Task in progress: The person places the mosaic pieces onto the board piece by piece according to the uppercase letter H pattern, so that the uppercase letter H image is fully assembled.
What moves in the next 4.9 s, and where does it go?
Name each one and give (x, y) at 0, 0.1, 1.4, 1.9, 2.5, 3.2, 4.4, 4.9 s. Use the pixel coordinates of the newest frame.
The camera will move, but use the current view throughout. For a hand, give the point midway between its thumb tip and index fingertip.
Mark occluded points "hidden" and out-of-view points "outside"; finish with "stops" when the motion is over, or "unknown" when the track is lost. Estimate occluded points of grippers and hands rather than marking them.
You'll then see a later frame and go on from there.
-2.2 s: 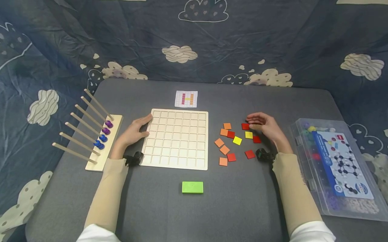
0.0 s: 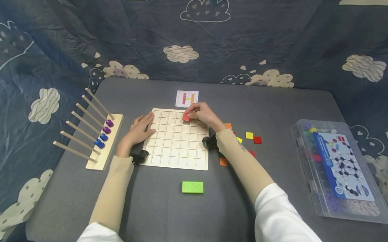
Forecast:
red square tile: (186, 118) (184, 118) (171, 121) stops
red square tile: (234, 134) (234, 134) (234, 134) (234, 134) (234, 134) (234, 134) (230, 133) (211, 125)
right hand: (192, 115) (190, 116) (181, 117) (211, 113) (246, 117) (239, 129) (235, 130) (216, 123)

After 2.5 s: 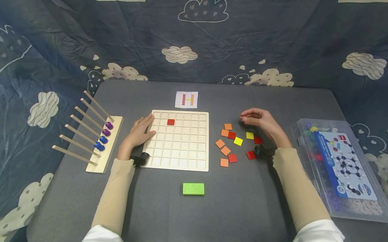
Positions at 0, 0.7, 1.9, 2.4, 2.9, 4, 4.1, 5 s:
red square tile: (232, 135) (232, 135) (230, 134) (211, 126) (181, 124) (170, 129) stops
right hand: (246, 117) (239, 129) (235, 131) (216, 124) (187, 122) (178, 126) (180, 125) (240, 121)

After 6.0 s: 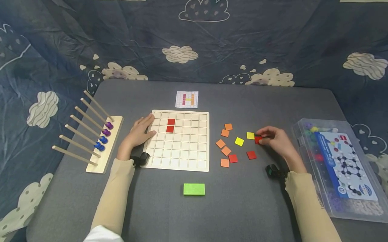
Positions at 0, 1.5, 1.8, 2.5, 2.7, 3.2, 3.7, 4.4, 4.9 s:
red square tile: (258, 140) (206, 131) (184, 134) (170, 137) stops
right hand: (262, 137) (212, 128) (190, 132) (177, 135) (176, 134) (185, 132) (225, 128) (256, 142) (256, 152)

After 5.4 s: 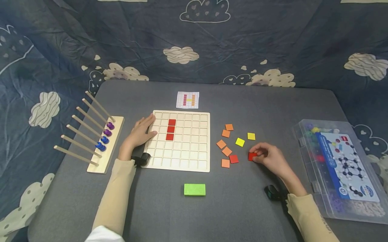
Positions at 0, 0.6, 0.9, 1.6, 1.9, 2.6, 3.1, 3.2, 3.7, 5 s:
red square tile: (252, 157) (234, 149) (213, 143) (172, 143) (168, 144) stops
right hand: (257, 155) (239, 146) (219, 141) (179, 140) (175, 141) (182, 138) (217, 132) (224, 131) (241, 138) (239, 158)

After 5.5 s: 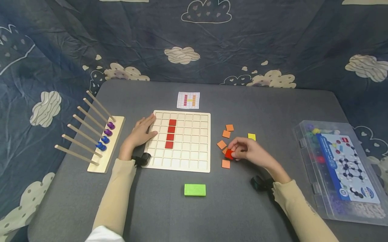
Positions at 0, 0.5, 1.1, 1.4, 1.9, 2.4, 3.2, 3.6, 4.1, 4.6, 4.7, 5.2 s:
red square tile: (230, 154) (200, 150) (171, 151) (167, 153) stops
yellow square tile: (240, 143) (240, 143) (240, 143) (240, 143) (240, 143) (240, 143) (240, 143) (240, 142) (239, 143) (234, 141) (231, 140) (202, 135)
right hand: (234, 152) (206, 147) (178, 148) (175, 149) (181, 146) (219, 134) (248, 134) (245, 140) (244, 142) (240, 140) (236, 138) (208, 133)

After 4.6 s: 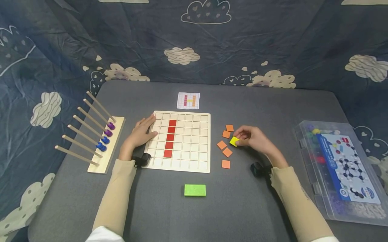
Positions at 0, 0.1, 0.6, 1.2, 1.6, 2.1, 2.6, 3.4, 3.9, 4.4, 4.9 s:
yellow square tile: (234, 141) (231, 140) (202, 135) (180, 137) stops
yellow square tile: (252, 137) (252, 137) (252, 137) (252, 137) (252, 137) (252, 137) (252, 137) (251, 137) (252, 137) (243, 137) (215, 135)
right hand: (240, 140) (236, 138) (208, 134) (188, 135) (186, 135) (196, 132) (235, 128) (257, 134) (256, 136) (248, 134) (220, 132)

